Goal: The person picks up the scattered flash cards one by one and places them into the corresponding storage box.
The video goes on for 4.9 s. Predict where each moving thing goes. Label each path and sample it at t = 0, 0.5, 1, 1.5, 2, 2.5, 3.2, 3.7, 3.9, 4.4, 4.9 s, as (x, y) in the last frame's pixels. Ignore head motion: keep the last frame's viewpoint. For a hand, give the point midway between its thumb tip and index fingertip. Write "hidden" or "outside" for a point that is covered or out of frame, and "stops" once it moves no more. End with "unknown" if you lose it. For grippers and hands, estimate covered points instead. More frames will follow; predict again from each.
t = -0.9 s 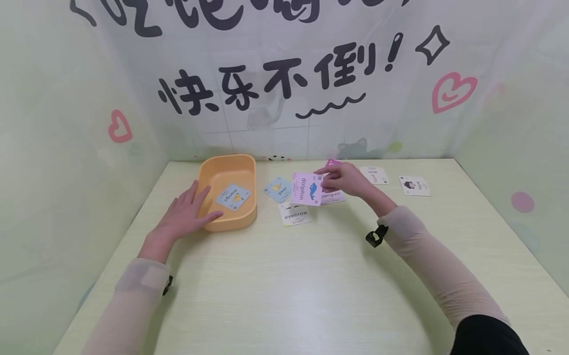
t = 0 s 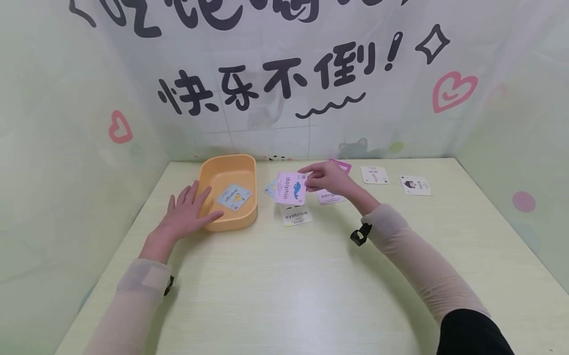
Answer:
purple dolphin flash card: (291, 188) (277, 187) (269, 187) (260, 185) (247, 185) (238, 190) (237, 199) (237, 202) (238, 203) stops
right hand: (295, 179) (281, 177) (273, 176) (263, 175) (250, 174) (239, 179) (234, 187) (236, 188) (237, 188) (241, 188) (254, 189)

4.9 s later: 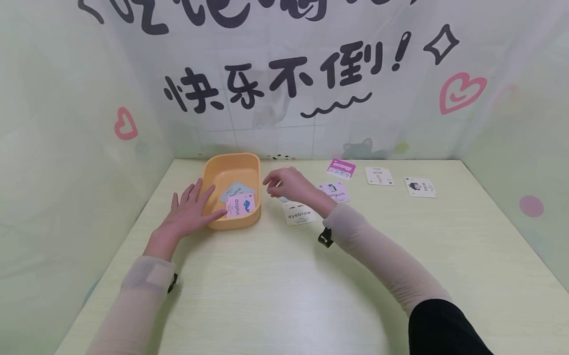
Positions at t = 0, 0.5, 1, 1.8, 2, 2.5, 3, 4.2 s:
right hand: (258, 188) (275, 191) (294, 191) (333, 181) (343, 178) (359, 171) (376, 170) (413, 180)

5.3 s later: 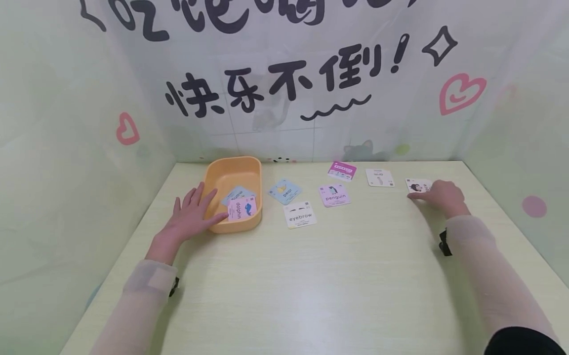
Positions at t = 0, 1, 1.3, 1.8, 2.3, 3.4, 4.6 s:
white face flash card: (421, 187) (419, 187) (417, 188) (416, 186) (414, 187) (402, 189) (389, 180)
right hand: (412, 199) (413, 199) (412, 198) (412, 194) (414, 188) (410, 188) (397, 175)

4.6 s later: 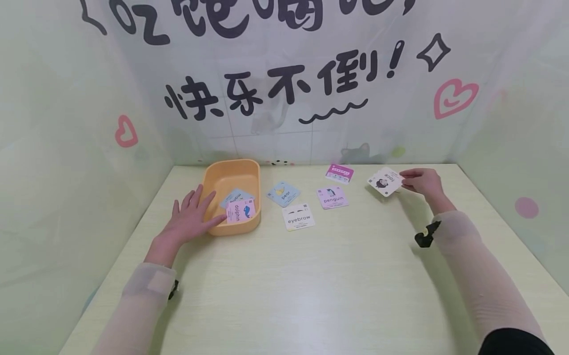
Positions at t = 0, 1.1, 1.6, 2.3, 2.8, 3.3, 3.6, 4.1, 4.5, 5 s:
white face flash card: (386, 181) (332, 170) (300, 168) (271, 177) (256, 185) (242, 196) (238, 202) (238, 207) stops
right hand: (393, 177) (339, 165) (308, 163) (277, 168) (263, 176) (247, 184) (241, 188) (239, 194) stops

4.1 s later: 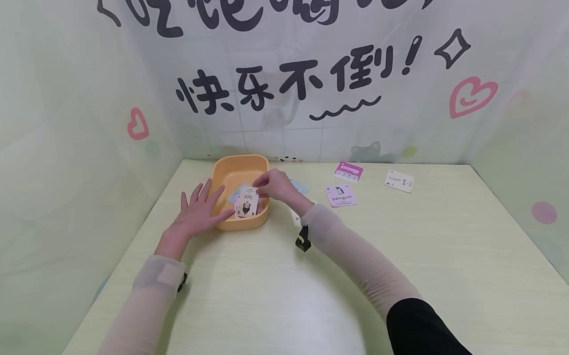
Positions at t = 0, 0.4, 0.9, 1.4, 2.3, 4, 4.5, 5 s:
right hand: (248, 189) (248, 190) (248, 189) (249, 188) (264, 190) (314, 189) (328, 188) (343, 189)

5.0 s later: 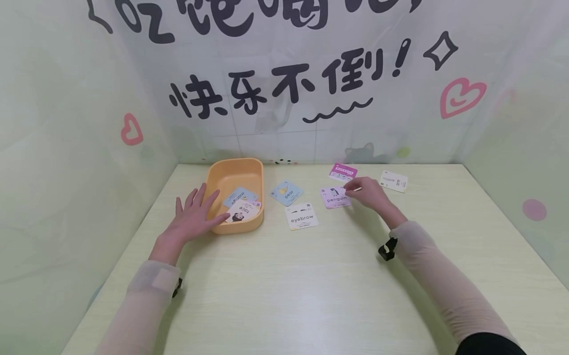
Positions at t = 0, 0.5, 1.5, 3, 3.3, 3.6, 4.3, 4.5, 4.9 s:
right hand: (337, 190) (348, 190) (368, 190) (386, 183) (387, 180) (388, 178) (393, 179) stops

